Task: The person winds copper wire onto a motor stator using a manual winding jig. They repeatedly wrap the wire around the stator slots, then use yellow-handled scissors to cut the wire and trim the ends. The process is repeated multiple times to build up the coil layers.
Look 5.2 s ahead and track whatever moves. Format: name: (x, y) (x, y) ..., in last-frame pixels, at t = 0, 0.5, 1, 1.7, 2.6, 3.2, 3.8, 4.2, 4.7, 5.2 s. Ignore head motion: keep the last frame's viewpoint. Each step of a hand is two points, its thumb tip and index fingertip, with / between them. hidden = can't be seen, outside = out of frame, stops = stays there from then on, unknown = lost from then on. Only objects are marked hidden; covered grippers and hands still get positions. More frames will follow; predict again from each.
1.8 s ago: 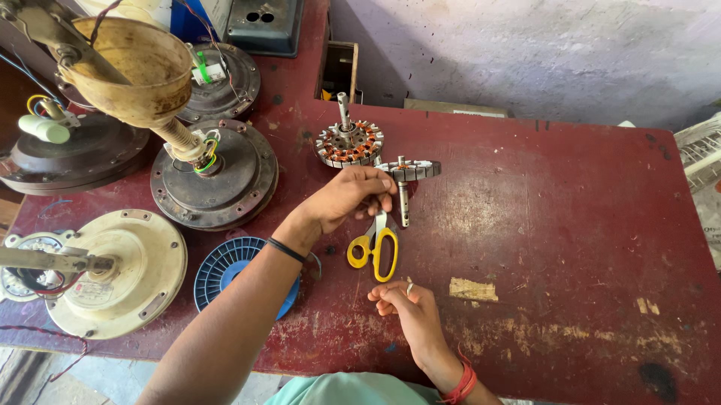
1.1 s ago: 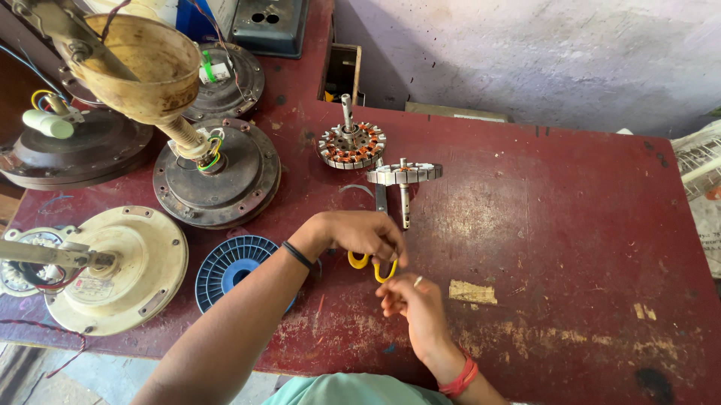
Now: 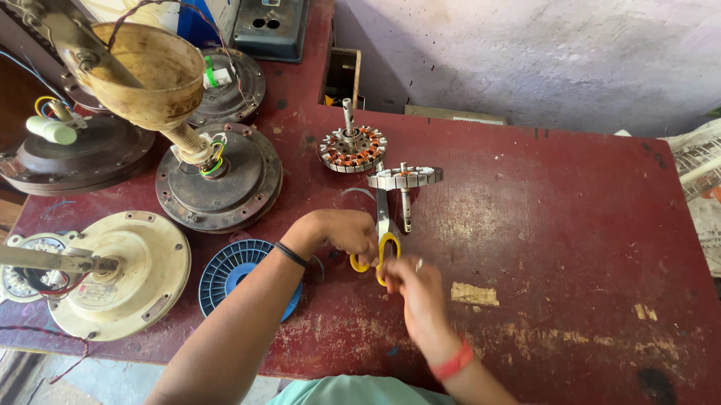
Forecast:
blue spool of copper wire: (249, 282) (249, 282) (252, 281) (332, 225) (360, 266) (356, 211) (273, 264) (281, 277) stops
thin copper wire strand: hidden (410, 284) (372, 339) hidden hidden hidden hidden hidden hidden hidden
left hand: (365, 262)/(370, 262) (362, 208)/(356, 205) (282, 322)/(262, 251) (300, 216)/(293, 184) (329, 241)/(339, 189) (349, 212)/(321, 157) (297, 287)/(297, 226) (359, 264)/(337, 235) (391, 191)/(394, 201) (410, 195)/(410, 208)
right hand: (394, 266)/(385, 272) (421, 292)/(425, 275) (377, 298)/(376, 285) (406, 227)/(364, 219) (392, 193)/(391, 198) (324, 281)/(324, 270) (359, 247)/(357, 238) (411, 203)/(412, 174) (417, 207)/(409, 176) (422, 201)/(416, 170)

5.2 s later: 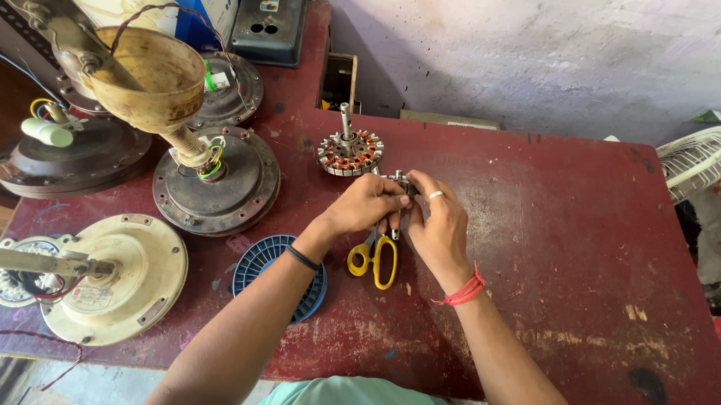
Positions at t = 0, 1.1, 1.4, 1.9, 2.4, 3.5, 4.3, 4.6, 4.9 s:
thin copper wire strand: hidden hidden hidden hidden (370, 274) hidden (421, 205) (418, 204) (415, 203)
left hand: (407, 198)/(406, 211) (381, 246)/(375, 254) (375, 259)/(367, 269) (364, 241)/(369, 243) (386, 207)/(390, 213) (399, 215)/(413, 213) (407, 208)/(414, 208) (407, 212)/(409, 213) (395, 186)/(390, 167)
right hand: (419, 203)/(413, 173) (395, 214)/(391, 206) (392, 201)/(385, 198) (385, 231)/(379, 230) (367, 283)/(365, 277) (400, 222)/(405, 216) (427, 198)/(423, 198) (411, 193)/(410, 189) (414, 192)/(411, 190)

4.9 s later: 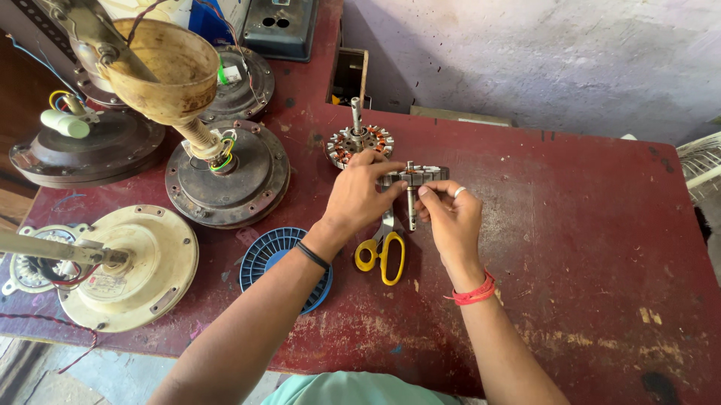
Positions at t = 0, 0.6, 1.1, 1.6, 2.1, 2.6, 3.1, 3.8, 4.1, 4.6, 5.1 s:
thin copper wire strand: (425, 202) (419, 201) (392, 247) (388, 258) (384, 269) (379, 279) (375, 283) (383, 258) (390, 241) (402, 211) (390, 250)
left hand: (404, 184)/(400, 165) (404, 187)/(396, 174) (383, 180)/(379, 188) (389, 220)/(390, 224) (382, 267)/(377, 268) (378, 238)/(386, 232) (390, 201)/(395, 210) (399, 221)/(418, 224) (394, 231)/(416, 232) (394, 210)/(404, 200) (392, 200)/(399, 181)
right hand: (424, 190)/(421, 189) (425, 203)/(422, 204) (397, 244)/(395, 244) (409, 224)/(403, 218) (399, 203)/(395, 204) (383, 281)/(380, 278) (377, 286)/(376, 281) (397, 262)/(390, 260) (420, 217)/(412, 205) (409, 210)/(406, 208) (394, 253)/(391, 251)

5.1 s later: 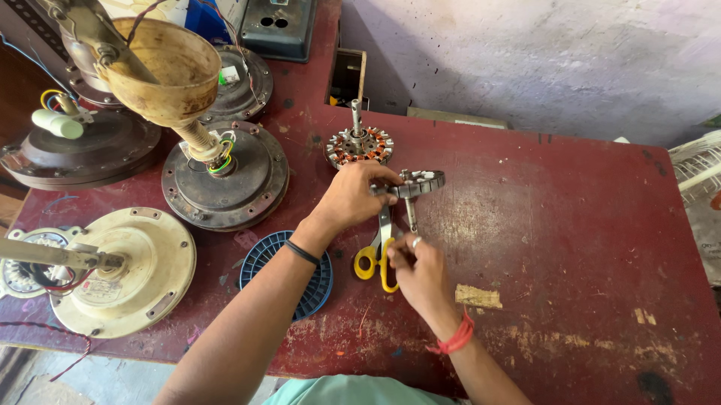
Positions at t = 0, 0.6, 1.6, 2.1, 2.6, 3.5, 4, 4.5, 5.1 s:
blue spool of copper wire: (286, 276) (286, 276) (286, 276) (286, 276) (281, 268) (327, 231) (317, 205) (296, 189) (288, 211)
thin copper wire strand: (389, 251) (387, 272) (387, 297) (362, 328) hidden hidden hidden hidden hidden
left hand: (393, 201)/(399, 182) (385, 204)/(395, 179) (384, 198)/(402, 176) (337, 258)/(334, 221) (298, 311)/(297, 242) (272, 198)/(297, 195) (281, 194)/(271, 180) (298, 189)/(248, 163) (317, 225)/(280, 168)
right hand: (393, 254)/(390, 252) (394, 271)/(392, 266) (395, 303)/(396, 291) (354, 307)/(359, 279) (322, 337)/(329, 291) (304, 291)/(318, 232) (332, 254)/(314, 244) (320, 319)/(316, 306) (328, 300)/(314, 296)

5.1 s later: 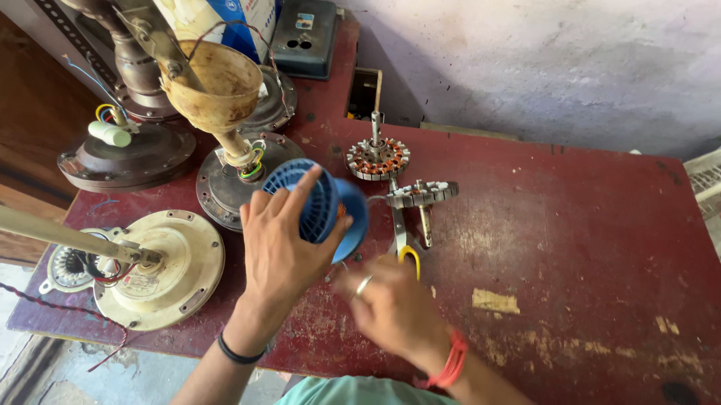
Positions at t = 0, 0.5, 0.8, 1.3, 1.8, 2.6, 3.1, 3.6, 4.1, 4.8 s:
blue spool of copper wire: (315, 210) (293, 258) stops
thin copper wire strand: hidden hidden hidden hidden hidden (412, 250) (407, 265) (402, 281) (396, 298) hidden
left hand: (344, 221)/(313, 169) (334, 287)/(312, 219) (391, 232)/(371, 231) (406, 206)/(419, 207) (419, 228)/(434, 230) (412, 218)/(410, 233) (396, 254)/(400, 260) (396, 270)/(397, 272) (409, 227)/(412, 235) (416, 250)/(432, 255)
right hand: (351, 293)/(339, 289) (385, 261)/(393, 256) (386, 273)/(388, 267) (400, 269)/(401, 258) (443, 220)/(436, 222) (419, 258)/(412, 251) (420, 222)/(413, 217) (416, 240)/(410, 235) (398, 300)/(395, 296) (432, 251)/(425, 244)

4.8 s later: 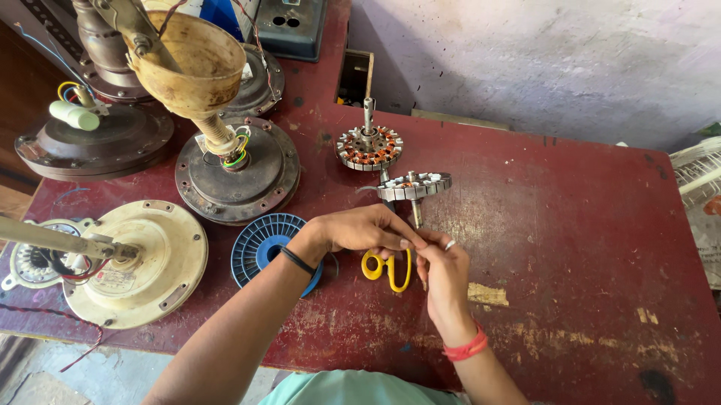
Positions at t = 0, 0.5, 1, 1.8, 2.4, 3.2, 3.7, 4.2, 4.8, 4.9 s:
blue spool of copper wire: (277, 256) (277, 256) (277, 256) (277, 256) (310, 228) (325, 186) (310, 195) (276, 266) (280, 280) (280, 280)
left hand: (406, 246)/(423, 251) (384, 268)/(391, 274) (380, 274)/(384, 273) (322, 264)/(309, 215) (298, 242)/(276, 190) (346, 203)/(293, 154) (338, 223)/(289, 160) (315, 299)/(296, 233) (402, 216)/(387, 219) (398, 213)/(398, 213)
right hand: (422, 246)/(415, 238) (407, 205)/(400, 204) (402, 262)/(397, 257) (384, 289)/(380, 272) (324, 303)/(386, 213) (344, 306)/(333, 306) (325, 291)/(322, 289) (387, 233)/(390, 225) (384, 241)/(385, 231) (390, 246)/(392, 231)

